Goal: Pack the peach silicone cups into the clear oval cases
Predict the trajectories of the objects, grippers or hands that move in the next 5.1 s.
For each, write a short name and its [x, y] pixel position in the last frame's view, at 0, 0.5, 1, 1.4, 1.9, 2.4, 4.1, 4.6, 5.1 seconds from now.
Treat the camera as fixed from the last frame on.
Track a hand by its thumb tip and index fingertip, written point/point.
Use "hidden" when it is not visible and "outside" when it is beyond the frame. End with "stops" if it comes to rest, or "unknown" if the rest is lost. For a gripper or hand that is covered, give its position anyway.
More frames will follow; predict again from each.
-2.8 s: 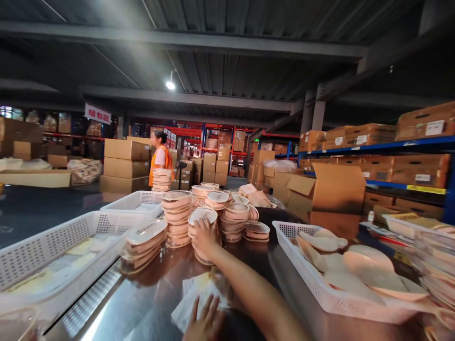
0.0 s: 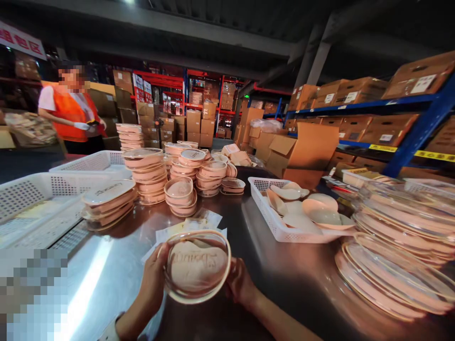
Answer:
clear oval case: [198, 266] [200, 267] [148, 229] [138, 223] stops
peach silicone cups: [198, 267] [199, 268] [209, 254] [206, 263] [161, 232] [153, 244] hidden hidden hidden
yellow and white sachet: hidden hidden hidden [218, 233] [197, 295] [220, 285] [239, 262] [239, 262] [226, 246]
left hand: [170, 240]/[178, 241] [177, 242]/[184, 245] [128, 217]/[131, 223] [190, 274]/[196, 244] [165, 241]/[169, 240] [142, 242]/[153, 235] [245, 295]/[237, 291] [226, 280]/[224, 270] [150, 235]/[144, 233]
right hand: [212, 262]/[210, 277] [208, 273]/[221, 288] [226, 248]/[234, 270] [222, 255]/[218, 268] [213, 266]/[219, 244] [206, 332]/[191, 319] outside outside/[156, 340] [210, 283]/[216, 255]

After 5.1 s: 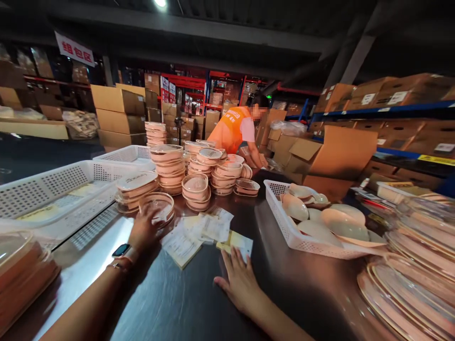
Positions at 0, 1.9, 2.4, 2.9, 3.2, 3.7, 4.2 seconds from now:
clear oval case: [158, 208] hidden [321, 270] outside stops
yellow and white sachet: [235, 244] [233, 246] [233, 246] [233, 246] [220, 242] hidden hidden
right hand: [217, 277]/[225, 251] [259, 231]/[257, 248] [339, 313]/[329, 264] [317, 294]/[310, 264] [224, 248]/[228, 230] [240, 199]/[244, 190] [239, 202]/[242, 199]

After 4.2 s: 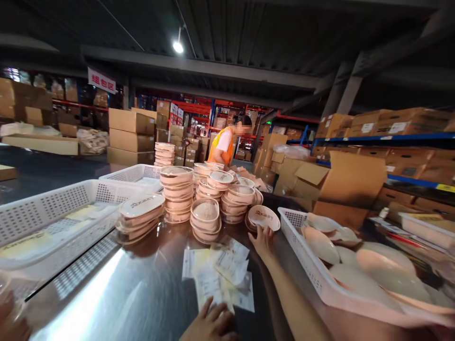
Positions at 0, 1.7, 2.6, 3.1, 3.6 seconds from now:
clear oval case: [262, 220] outside [229, 287] [242, 302] [243, 322]
peach silicone cups: hidden hidden [228, 289] [241, 305] [243, 322]
left hand: outside/[236, 333] outside/[244, 309] [202, 278]/[191, 279] [214, 319]/[216, 266] [206, 321]/[221, 314]

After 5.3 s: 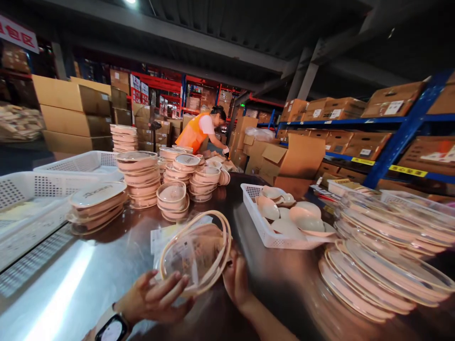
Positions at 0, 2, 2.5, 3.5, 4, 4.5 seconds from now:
clear oval case: [195, 254] hidden [174, 227] [199, 288] [415, 238] [419, 225]
white sachet: hidden hidden [181, 312] [181, 312] [183, 299] [184, 291]

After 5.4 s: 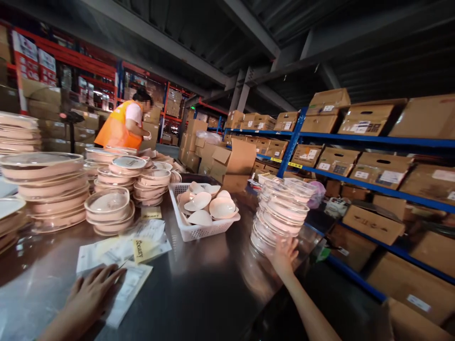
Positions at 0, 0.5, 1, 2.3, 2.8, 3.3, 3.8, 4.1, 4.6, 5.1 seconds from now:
clear oval case: [286, 192] [273, 188] [254, 190] stops
white sachet: [127, 292] [128, 290] [131, 264] hidden hidden hidden hidden hidden hidden hidden
stack of clear oval cases: [279, 223] [267, 209] [252, 205] stops
clear oval case: [108, 204] [108, 204] [108, 204] [133, 251] [120, 265] [132, 259] [138, 250] [136, 255] [133, 276] [94, 254]
peach silicone cups: hidden hidden hidden [135, 251] [119, 258] [131, 262] [137, 246] [135, 254] [140, 269] [165, 235]
left hand: [111, 283]/[124, 269] [114, 283]/[126, 267] [137, 282]/[137, 277] [127, 263]/[125, 245] [138, 273]/[152, 256] [134, 277]/[144, 259] [114, 257]/[87, 250] [118, 272]/[101, 239] [125, 270]/[125, 243] [88, 242]/[80, 234]
right hand: [268, 243]/[278, 231] [254, 224]/[257, 215] [131, 220]/[125, 206] [161, 262]/[155, 267] [143, 280]/[136, 270] [154, 253]/[156, 263] [169, 235]/[155, 247] [166, 249]/[157, 245] [145, 266]/[144, 270] [175, 235]/[176, 227]

